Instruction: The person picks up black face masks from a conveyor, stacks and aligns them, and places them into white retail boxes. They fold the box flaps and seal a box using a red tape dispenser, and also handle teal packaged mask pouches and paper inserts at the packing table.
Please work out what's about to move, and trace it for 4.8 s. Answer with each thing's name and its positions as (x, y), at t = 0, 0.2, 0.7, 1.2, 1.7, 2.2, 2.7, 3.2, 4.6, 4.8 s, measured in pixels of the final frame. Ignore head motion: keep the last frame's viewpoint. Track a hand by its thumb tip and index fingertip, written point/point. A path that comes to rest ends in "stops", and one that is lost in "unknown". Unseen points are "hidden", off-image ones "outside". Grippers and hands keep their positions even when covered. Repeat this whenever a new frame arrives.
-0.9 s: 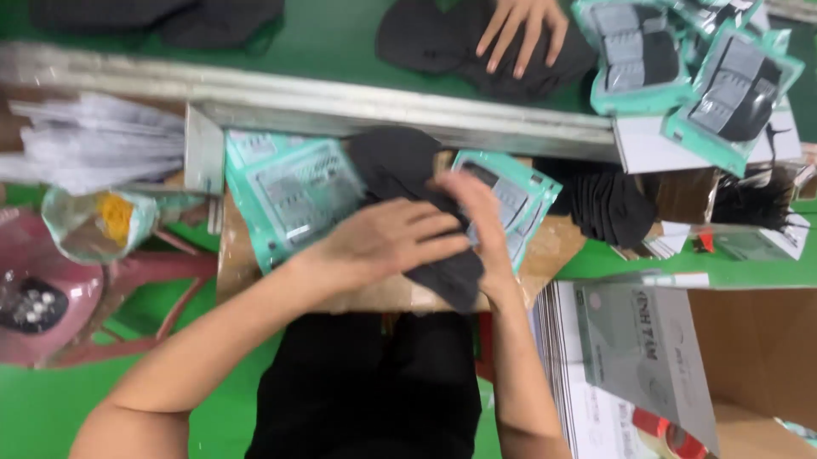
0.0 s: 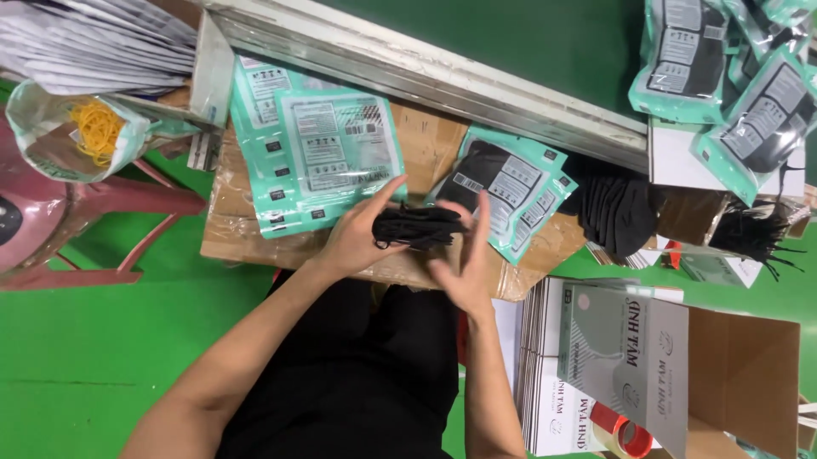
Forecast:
stack of black face masks: (416, 227) (425, 221) (387, 218) (419, 225) (451, 184) (482, 262) (466, 290) (496, 217) hidden hidden
teal mask pouch: (340, 144) (340, 144) (331, 154) (405, 170) (436, 182) (512, 257) (483, 284) (508, 214) (661, 389) (661, 389)
teal pouch of black masks: (495, 182) (495, 182) (495, 182) (495, 182) (495, 182) (495, 182) (495, 182) (476, 173) hidden hidden
stack of black face masks: hidden hidden hidden hidden (386, 8) (386, 8) (386, 8) (386, 8) (405, 46) (416, 20)
left hand: (408, 249)/(400, 173) (402, 231)/(393, 181) (352, 206)/(357, 194) (385, 226)/(378, 205) (429, 253)/(425, 240) (471, 243)/(472, 233) (470, 238)/(464, 244) (491, 208)/(471, 173) (471, 112)/(482, 38) (498, 76)/(520, 57)
right hand: (427, 258)/(481, 192) (436, 238)/(449, 213) (401, 211)/(408, 193) (436, 219)/(445, 212) (448, 239)/(446, 242) (516, 261)/(540, 246) (519, 253)/(514, 247) (514, 228)/(542, 218) (627, 364)/(642, 361) (677, 362)/(682, 347)

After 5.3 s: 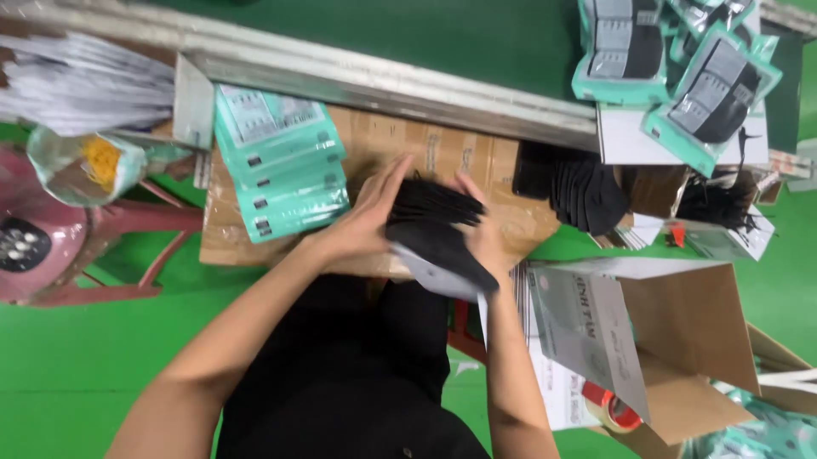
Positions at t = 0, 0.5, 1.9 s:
left hand: (397, 231)/(409, 153) (420, 215)/(411, 198) (431, 256)/(421, 178)
right hand: (450, 216)/(456, 183) (420, 241)/(424, 208) (424, 247)/(465, 199)

